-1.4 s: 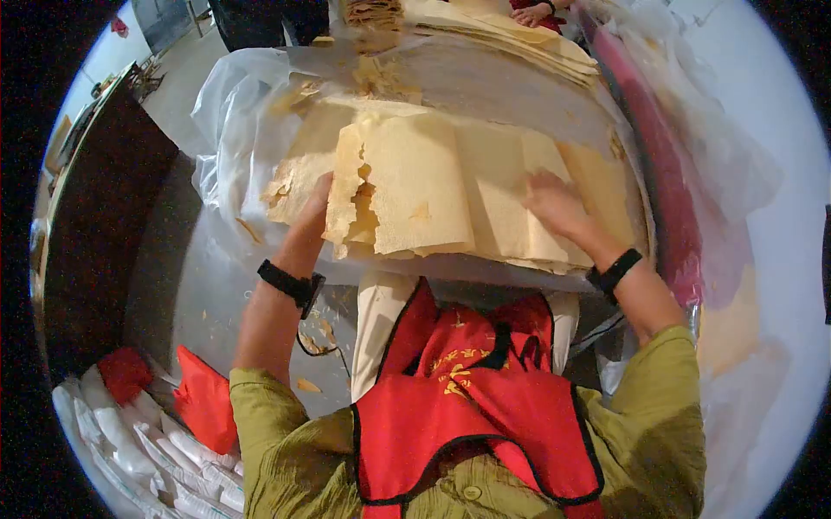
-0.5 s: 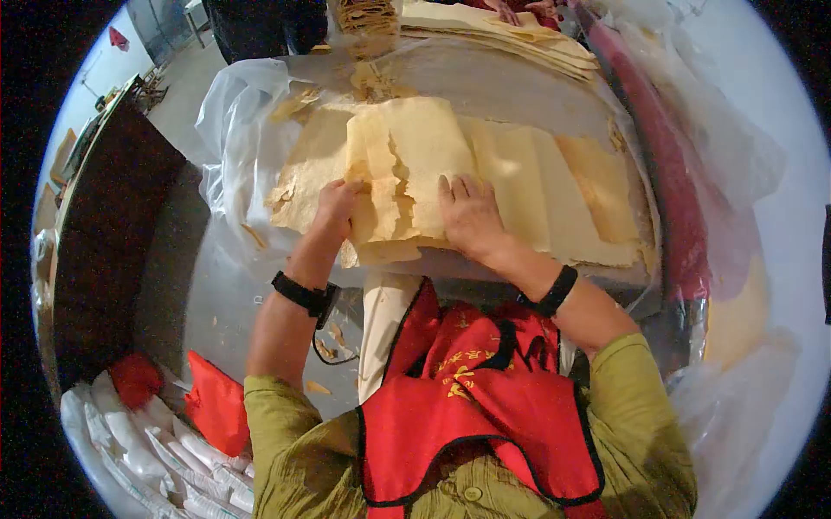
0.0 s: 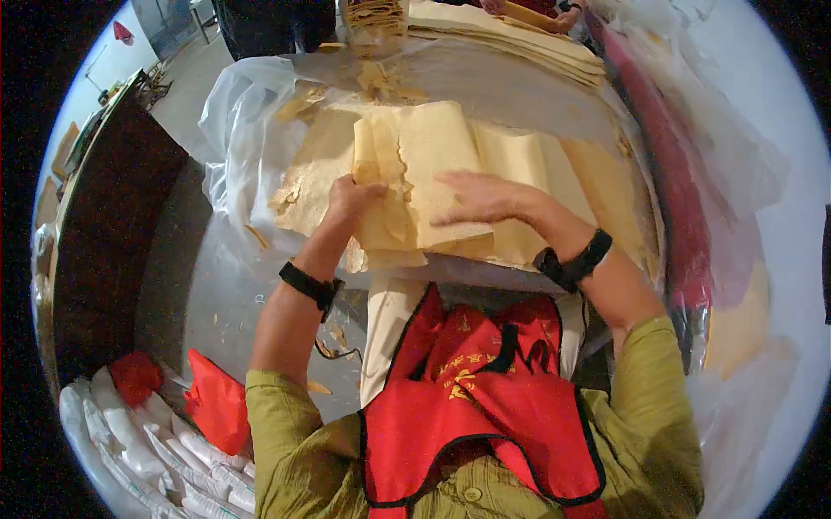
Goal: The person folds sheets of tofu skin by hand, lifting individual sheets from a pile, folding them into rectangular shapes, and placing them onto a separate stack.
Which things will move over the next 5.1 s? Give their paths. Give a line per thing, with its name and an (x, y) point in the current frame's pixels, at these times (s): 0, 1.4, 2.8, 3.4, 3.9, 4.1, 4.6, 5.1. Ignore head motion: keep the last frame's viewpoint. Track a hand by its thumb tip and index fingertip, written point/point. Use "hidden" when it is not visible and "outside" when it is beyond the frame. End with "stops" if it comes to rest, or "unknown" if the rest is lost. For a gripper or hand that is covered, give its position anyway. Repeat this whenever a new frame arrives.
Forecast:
pale tofu skin sheet with ragged edge: (422, 179) (437, 188) (403, 169) (508, 53) (478, 62) stops
pale yellow tofu skin sheet: hidden (513, 164) (513, 164) (513, 164) (460, 191) (466, 191) (479, 193) (496, 195)
left hand: (384, 189)/(380, 184) (476, 162)/(463, 146) (375, 130)/(380, 124) (461, 164)/(453, 163) (411, 265)/(420, 230) (379, 231)/(384, 220) (441, 207)/(444, 199) (464, 227)/(462, 216)
right hand: (436, 221)/(438, 172) (446, 190)/(439, 171) (457, 198)/(446, 193) (548, 107)/(543, 100) (529, 262)/(532, 219) (525, 256)/(533, 216) (511, 261)/(512, 231) (567, 196)/(562, 208)

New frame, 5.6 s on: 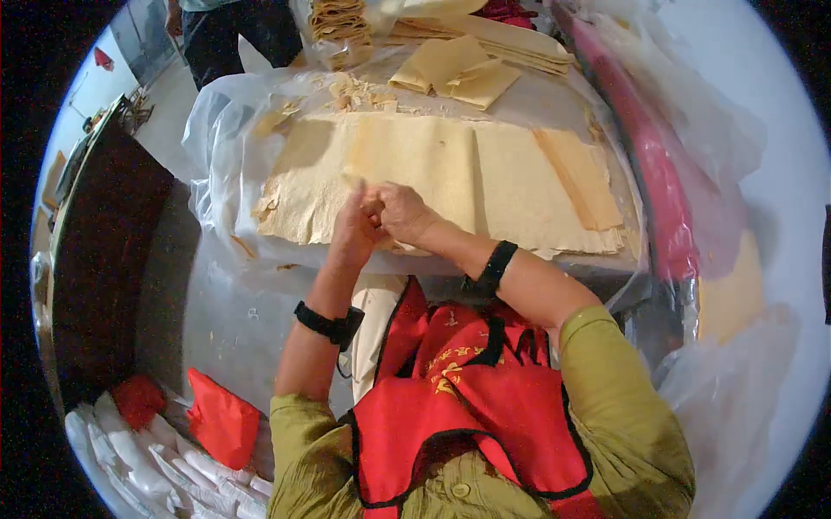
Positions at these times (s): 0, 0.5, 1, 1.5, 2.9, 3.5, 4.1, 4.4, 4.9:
pale yellow tofu skin sheet: (415, 169) (382, 190) (389, 185) (395, 174) (367, 143) (414, 178) (475, 182) (488, 187) (490, 199)
left hand: (355, 182)/(383, 192) (363, 209)/(325, 188) (401, 242)/(369, 202) (410, 246)/(397, 200) (429, 200)/(422, 181) (314, 176)/(345, 163) (368, 169)/(348, 153) (426, 216)/(409, 190) (436, 229)/(439, 218)
right hand: (369, 206)/(369, 202) (460, 195)/(482, 177) (460, 180)/(469, 197) (459, 184)/(467, 199) (423, 131)/(422, 120) (517, 190)/(512, 176) (531, 199)/(536, 181) (472, 230)/(484, 186) (534, 169)/(535, 175)

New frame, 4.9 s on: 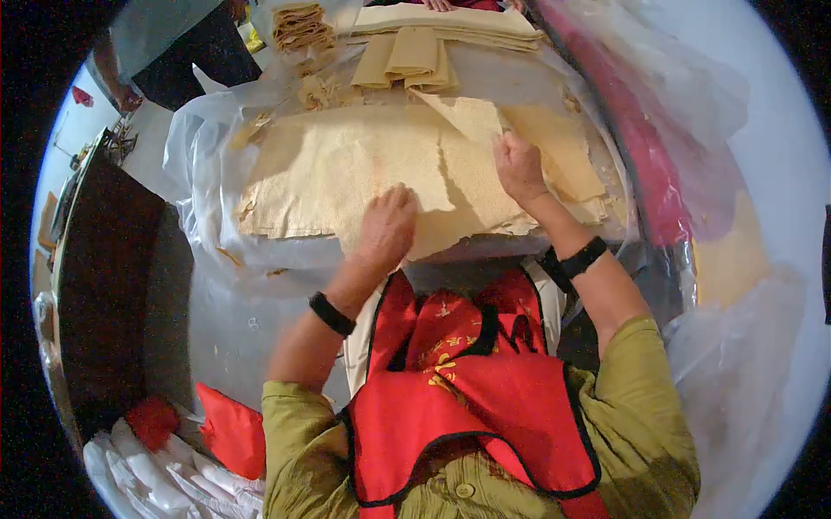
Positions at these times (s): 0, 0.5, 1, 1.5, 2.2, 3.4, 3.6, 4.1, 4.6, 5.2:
pale yellow tofu skin sheet: (428, 175) (430, 179) (414, 177) (454, 165) (454, 177) (409, 172) (408, 173) (408, 177) (406, 165) (468, 57)
left hand: (406, 217)/(408, 206) (441, 269)/(448, 284) (343, 220)/(352, 216) (418, 217)/(427, 177) (441, 247)/(438, 206) (389, 191)/(386, 176) (390, 201)/(386, 177) (395, 215)/(383, 188) (394, 210)/(381, 186) (327, 238)/(318, 217)
right hand: (497, 144)/(500, 150) (458, 205)/(452, 195) (439, 220)/(433, 206) (437, 236)/(435, 223) (507, 172)/(517, 162) (405, 195)/(393, 162) (401, 197)/(391, 165) (382, 158)/(379, 133) (427, 201)/(453, 160) (505, 71)/(507, 69)

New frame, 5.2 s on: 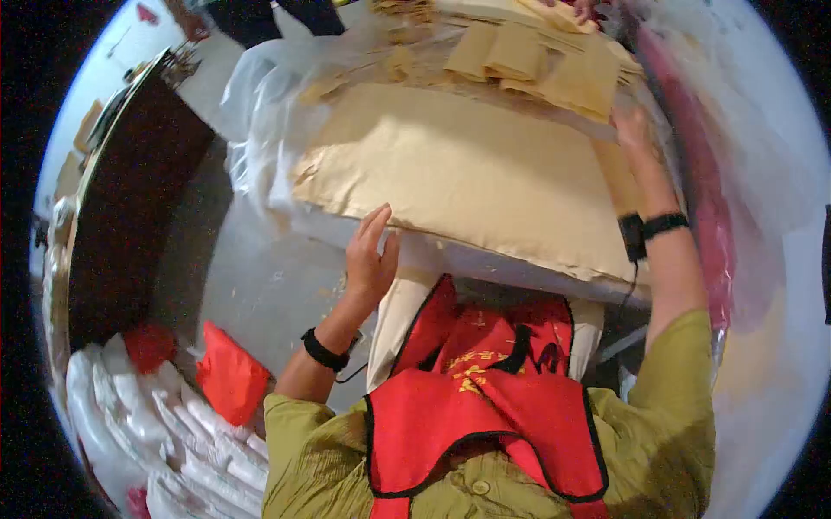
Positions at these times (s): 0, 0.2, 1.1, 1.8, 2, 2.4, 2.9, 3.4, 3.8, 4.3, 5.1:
pale yellow tofu skin sheet: (580, 80) (559, 71) (559, 71) (559, 71) (559, 71) (559, 71) (559, 71) (559, 71) (559, 71) (559, 71) hidden
large pale yellow tofu skin sheet: (454, 171) (454, 171) (507, 173) (499, 176) (501, 176) (480, 171) (420, 150) (437, 142) (449, 137) (417, 125) (567, 162)
darker golden tofu skin piece: (615, 179) (615, 179) (615, 179) (642, 185) (646, 186) (640, 165) hidden hidden hidden hidden hidden
left hand: (393, 233)/(389, 209) (343, 210)/(344, 203) (395, 159)/(405, 157) (367, 154)/(385, 149) (365, 161)/(388, 155) (365, 163)/(385, 156) (388, 153)/(410, 147) (392, 156)/(405, 147) (415, 174)/(411, 150) (405, 146)/(402, 136) (490, 148)/(482, 129)
right hand: (611, 107)/(612, 104) (566, 191)/(571, 170) (513, 221)/(522, 192) (636, 208)/(636, 200) (649, 208)/(650, 197) (678, 175)/(669, 158) (458, 210)/(476, 158) (492, 172)/(484, 147) (539, 153)/(540, 140) (429, 136)/(425, 125) (566, 193)/(543, 193)

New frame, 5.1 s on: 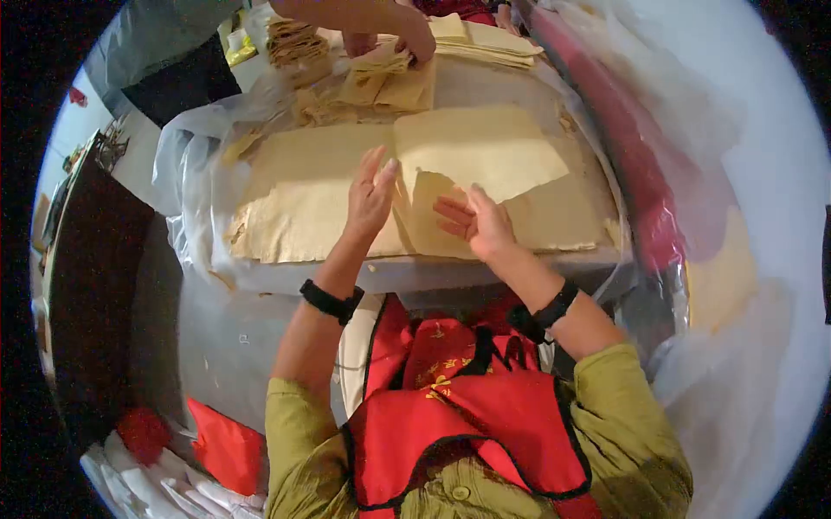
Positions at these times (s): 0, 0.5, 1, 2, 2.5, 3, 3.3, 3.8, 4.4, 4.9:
large pale yellow tofu skin sheet: (467, 156) (483, 184) (467, 189) (517, 172) (457, 209) (415, 214) (405, 213) (409, 210) stops
left hand: (390, 165)/(382, 149) (442, 188)/(433, 165) (422, 187)/(415, 167) (449, 127)/(448, 124) (373, 195)/(362, 186) (423, 210)/(413, 191) (408, 221)/(402, 196) (387, 220)/(382, 196) (386, 219)/(379, 198) (395, 218)/(383, 187)
right hand: (473, 185)/(453, 191) (450, 226)/(432, 247) (463, 235)/(474, 203) (457, 219)/(463, 196) (515, 218)/(515, 203) (439, 188)/(440, 161) (427, 189)/(430, 163) (441, 205)/(455, 173) (409, 195)/(422, 165) (400, 196)/(415, 170)

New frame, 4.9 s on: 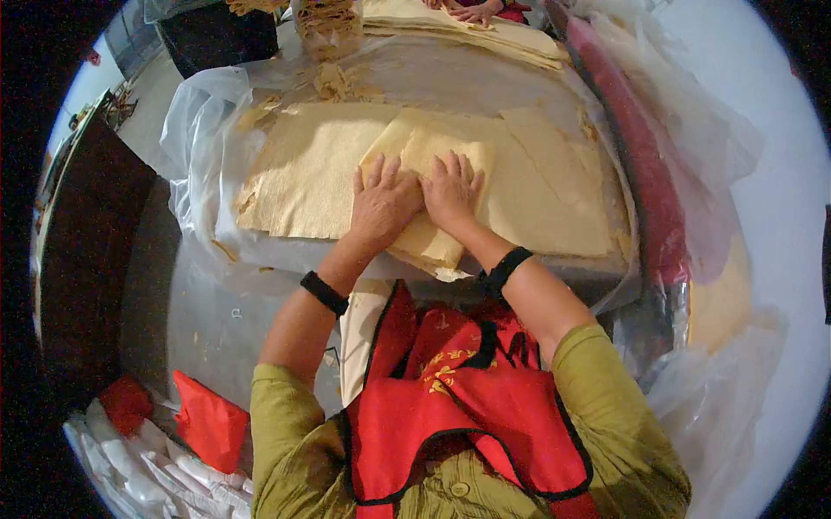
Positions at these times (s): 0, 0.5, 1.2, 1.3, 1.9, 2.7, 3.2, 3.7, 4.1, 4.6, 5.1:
large pale yellow tofu skin sheet: (431, 192) (430, 189) (399, 177) (396, 177) (401, 180) (398, 186) (424, 177) (505, 76) (495, 84) stops
darker golden tofu skin piece: (548, 156) (548, 156) (548, 156) (548, 156) (548, 156) (548, 156) (548, 156) (549, 149) (550, 144) (474, 137) (433, 172)
left hand: (416, 204)/(408, 171) (418, 210)/(415, 202) (386, 175)/(395, 171) (379, 173)/(389, 168) (380, 195)/(367, 175) (404, 212)/(371, 174) (425, 208)/(408, 186) (397, 212)/(386, 185) (287, 235)/(275, 224) (276, 218)/(267, 219) (384, 189)/(373, 168)
right hand: (424, 182)/(441, 157) (460, 188)/(467, 178) (399, 164)/(404, 127) (391, 163)/(393, 130) (384, 172)/(381, 144) (401, 149)/(415, 120) (432, 185)/(443, 170) (523, 126)/(538, 114) (549, 170)/(552, 155) (511, 161)/(506, 155) (470, 186)/(475, 173)

